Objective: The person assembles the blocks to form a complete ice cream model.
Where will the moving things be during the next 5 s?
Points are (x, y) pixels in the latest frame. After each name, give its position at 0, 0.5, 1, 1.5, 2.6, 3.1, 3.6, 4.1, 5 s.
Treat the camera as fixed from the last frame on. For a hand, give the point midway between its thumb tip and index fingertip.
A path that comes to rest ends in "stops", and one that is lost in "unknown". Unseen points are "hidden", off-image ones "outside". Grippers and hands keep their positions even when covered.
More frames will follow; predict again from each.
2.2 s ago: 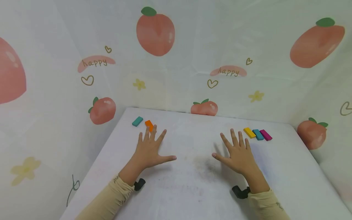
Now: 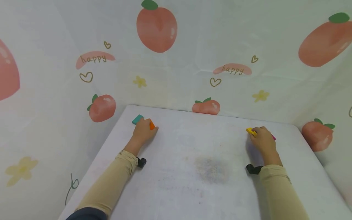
orange rectangular block: (151, 125) (152, 125) (152, 125) (155, 129) (171, 142) (180, 150) (188, 157) (190, 159) (199, 165)
yellow rectangular block: (251, 132) (251, 132) (251, 132) (249, 134) (236, 136) (230, 138) (224, 139) (218, 142) (207, 146)
left hand: (152, 127) (151, 128) (151, 129) (154, 133) (172, 148) (181, 159) (187, 167) (191, 170) (200, 175)
right hand: (252, 133) (252, 135) (252, 137) (250, 138) (237, 141) (230, 142) (225, 144) (219, 146) (209, 151)

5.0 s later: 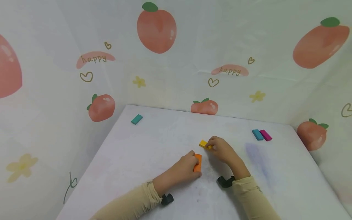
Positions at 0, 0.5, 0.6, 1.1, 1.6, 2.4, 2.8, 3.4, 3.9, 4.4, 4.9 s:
yellow rectangular block: (206, 145) (203, 147) (204, 147) (204, 147) (203, 148) (201, 152) stops
left hand: (199, 173) (200, 170) (199, 163) (200, 145) (197, 147) (194, 152) stops
right hand: (207, 150) (205, 152) (205, 152) (205, 151) (203, 153) (203, 157) (202, 157) (211, 147) (241, 135) (258, 137) (260, 138)

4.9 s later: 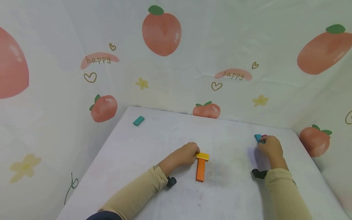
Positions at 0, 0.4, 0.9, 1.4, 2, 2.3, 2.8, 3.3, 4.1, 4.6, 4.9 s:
blue rectangular block: (260, 139) (259, 139) (254, 139) (249, 139) (242, 140) (237, 140) (232, 141) (227, 142) (220, 143) (216, 144) (214, 145)
right hand: (263, 143) (261, 143) (257, 144) (251, 144) (244, 145) (240, 145) (234, 146) (229, 147) (222, 148) (219, 149) (216, 150)

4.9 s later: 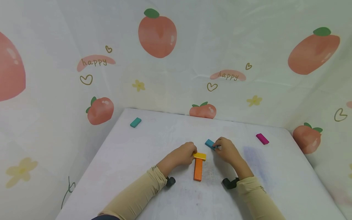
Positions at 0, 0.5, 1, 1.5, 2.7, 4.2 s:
blue rectangular block: (211, 144) (207, 146) (203, 147) (201, 148) stops
right hand: (213, 149) (210, 150) (207, 152) (204, 154) (203, 154) (202, 156)

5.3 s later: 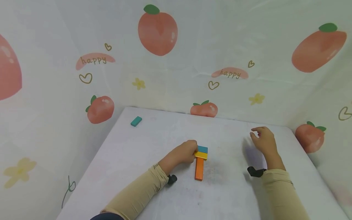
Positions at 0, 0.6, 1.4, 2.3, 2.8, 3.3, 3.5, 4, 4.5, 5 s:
magenta rectangular block: hidden (264, 137) (264, 137) (258, 139) (252, 138) (245, 138) (241, 138) (235, 138) (229, 139) (223, 138)
right hand: (251, 132) (268, 138) (268, 142) (262, 144) (256, 144) (248, 143) (245, 143) (238, 144) (233, 143) (227, 143)

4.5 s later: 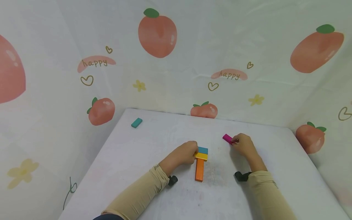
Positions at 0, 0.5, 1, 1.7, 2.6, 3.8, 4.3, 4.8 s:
magenta rectangular block: (229, 139) (223, 139) (218, 140) (215, 140) (210, 140) (205, 142) stops
right hand: (233, 144) (227, 144) (222, 144) (218, 145) (213, 145) (208, 147) stops

